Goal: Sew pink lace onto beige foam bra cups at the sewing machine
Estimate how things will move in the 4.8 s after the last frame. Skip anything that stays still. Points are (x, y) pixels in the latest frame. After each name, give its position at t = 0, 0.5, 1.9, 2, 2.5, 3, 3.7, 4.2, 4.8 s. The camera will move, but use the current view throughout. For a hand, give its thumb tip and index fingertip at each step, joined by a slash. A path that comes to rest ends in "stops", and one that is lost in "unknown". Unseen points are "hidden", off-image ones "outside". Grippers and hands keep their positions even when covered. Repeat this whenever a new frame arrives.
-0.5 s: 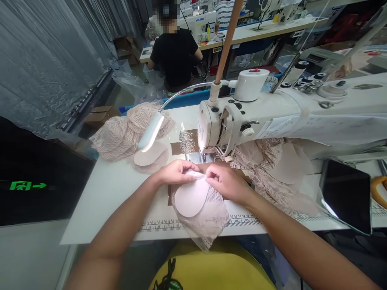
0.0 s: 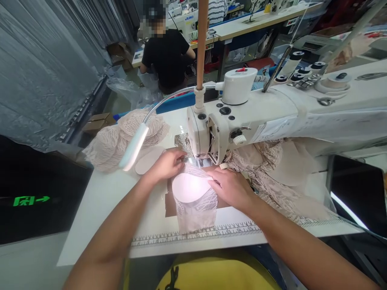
beige bra cup with pink lace: (195, 196) (198, 201) (189, 185) (188, 185) (185, 178) (187, 177) (187, 174) (185, 167) (229, 226)
beige bra cup with pink lace: (150, 161) (150, 161) (150, 161) (150, 161) (150, 161) (150, 161) (150, 161) (150, 161) (149, 174)
small dark metal scissors: (240, 185) (252, 189) (252, 189) (252, 189) (252, 189) (252, 189) (252, 189) hidden hidden
left hand: (183, 164)/(187, 161) (201, 188)/(200, 174) (195, 178)/(203, 169) (195, 176)/(202, 167) (192, 177)/(201, 170) (194, 178)/(201, 171) (196, 181)/(202, 172) (192, 177)/(190, 161) (160, 169)/(162, 157)
right hand: (213, 179)/(207, 178) (211, 178)/(208, 179) (211, 176)/(204, 175) (211, 176)/(203, 173) (210, 180)/(201, 178) (211, 176)/(203, 173) (211, 179)/(204, 179) (223, 176)/(218, 171) (236, 188)/(225, 179)

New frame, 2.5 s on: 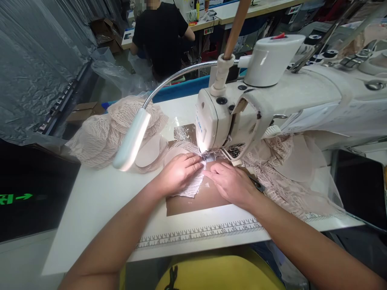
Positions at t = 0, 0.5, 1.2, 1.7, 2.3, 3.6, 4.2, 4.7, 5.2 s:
beige bra cup with pink lace: (186, 173) (188, 172) (188, 169) (187, 160) (244, 221) stops
beige bra cup with pink lace: (150, 153) (150, 153) (150, 153) (150, 153) (152, 165) (184, 199) (185, 204) (184, 212) (184, 215)
small dark metal scissors: (257, 184) (257, 184) (257, 184) hidden hidden (205, 184) (202, 185) (203, 176) (197, 186)
left hand: (196, 173)/(205, 165) (197, 174)/(204, 166) (200, 177)/(206, 167) (195, 173)/(193, 155) (160, 165)/(162, 152) (162, 193)/(168, 185) (188, 202)/(190, 171) (191, 194)/(192, 193) (192, 196)/(192, 195)
right hand: (214, 176)/(204, 174) (215, 171)/(206, 168) (215, 174)/(208, 175) (229, 171)/(222, 166) (245, 185)/(232, 174) (190, 192)/(201, 194) (188, 193)/(189, 192) (201, 178)/(194, 176) (192, 192)/(191, 189)

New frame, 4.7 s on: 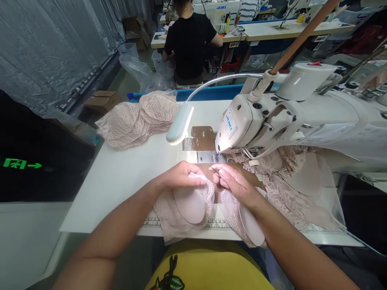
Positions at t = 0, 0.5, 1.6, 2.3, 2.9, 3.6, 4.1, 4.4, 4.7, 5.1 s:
beige bra cup with pink lace: (187, 205) (187, 208) (187, 208) (189, 207) (188, 210) (204, 192) (209, 186) (202, 178) (202, 176) (202, 174)
small dark metal scissors: (218, 172) (211, 180) (213, 179) (211, 179) (210, 178) (228, 176) (227, 175) (224, 175) stops
left hand: (207, 184)/(206, 184) (208, 186)/(205, 187) (203, 184)/(201, 183) (206, 183)/(197, 189) (206, 186)/(197, 189) (201, 171)/(207, 162) (214, 178)/(215, 166) (206, 172)/(214, 159) stops
right hand: (218, 172)/(209, 170) (208, 182)/(206, 181) (204, 181)/(202, 182) (206, 180)/(204, 181) (206, 178)/(204, 180) (220, 176)/(220, 177) (227, 176)/(217, 167) stops

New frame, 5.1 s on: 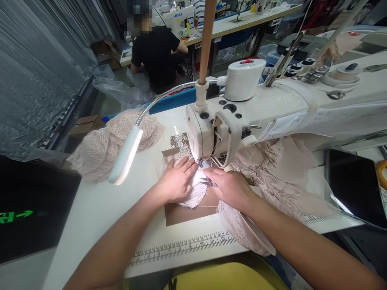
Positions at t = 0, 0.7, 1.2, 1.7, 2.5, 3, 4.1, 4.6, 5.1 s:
beige bra cup with pink lace: (244, 229) (244, 229) (244, 229) (256, 218) (118, 118) (132, 127) stops
beige bra cup with pink lace: (190, 184) (189, 182) (186, 176) (175, 180) (56, 146) (94, 153) stops
small dark metal scissors: (209, 182) (209, 183) (210, 180) (260, 192) hidden hidden (333, 249) hidden hidden
beige bra cup with pink lace: hidden hidden hidden hidden hidden hidden (268, 210) (135, 247) (149, 224)
beige bra cup with pink lace: hidden hidden hidden hidden hidden hidden (225, 255) (136, 250) (144, 256)
left hand: (189, 183)/(197, 164) (195, 180)/(200, 169) (191, 174)/(195, 162) (176, 179)/(178, 170) (54, 159)/(55, 151) (114, 170)/(110, 155) (266, 244)/(269, 255) (148, 228)/(152, 199) (163, 260)/(171, 221)
right hand: (212, 182)/(203, 173) (212, 182)/(203, 173) (210, 182)/(202, 170) (252, 198)/(249, 188) (122, 143)/(108, 134) (241, 180)/(234, 176) (303, 252)/(288, 241) (239, 209)/(220, 193) (156, 240)/(166, 244)

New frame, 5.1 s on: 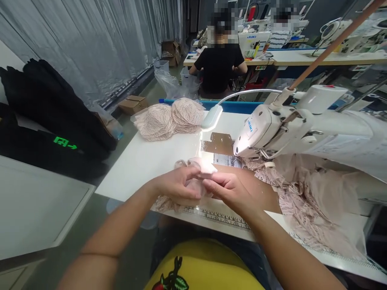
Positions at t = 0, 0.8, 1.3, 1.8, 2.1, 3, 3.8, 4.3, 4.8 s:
beige bra cup with pink lace: (197, 173) (214, 163) (215, 194) (222, 207) (249, 240) (233, 227) (232, 192) (232, 200) (215, 213)
beige bra cup with pink lace: (172, 200) (148, 160) stops
left hand: (202, 197)/(209, 181) (199, 162)/(200, 161) (207, 225)/(208, 229) (203, 245)/(220, 214) (201, 220)/(204, 224) (220, 215)/(211, 224) (202, 185)/(224, 189) (206, 240)/(195, 249) (214, 217)/(215, 206)
right hand: (205, 181)/(204, 192) (238, 199)/(229, 191) (223, 193)/(214, 186) (224, 240)/(220, 234) (270, 241)/(279, 247) (235, 216)/(229, 185) (246, 195)/(245, 210) (247, 193)/(242, 190) (221, 203)/(227, 214)

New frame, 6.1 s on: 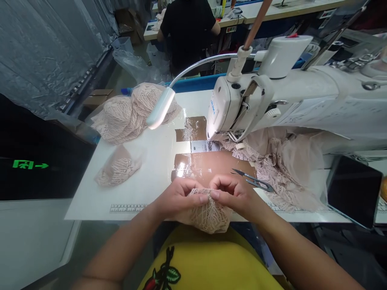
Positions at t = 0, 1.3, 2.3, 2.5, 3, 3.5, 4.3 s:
beige bra cup with pink lace: (207, 211) (206, 174) (198, 151) (197, 150) (190, 149) (158, 166) (158, 166)
beige bra cup with pink lace: (119, 168) (119, 168) (119, 168) (119, 168) (119, 168) (121, 167) (194, 201)
left hand: (209, 199)/(205, 203) (211, 160)/(213, 158) (207, 152)/(212, 148) (206, 152)/(212, 147) (201, 151)/(205, 141) (116, 155)/(117, 152) (168, 179)/(173, 171)
right hand: (208, 193)/(215, 198) (221, 162)/(211, 159) (222, 157)/(212, 152) (222, 159)/(210, 152) (220, 159)/(209, 152) (217, 160)/(208, 155) (197, 208)/(190, 191)

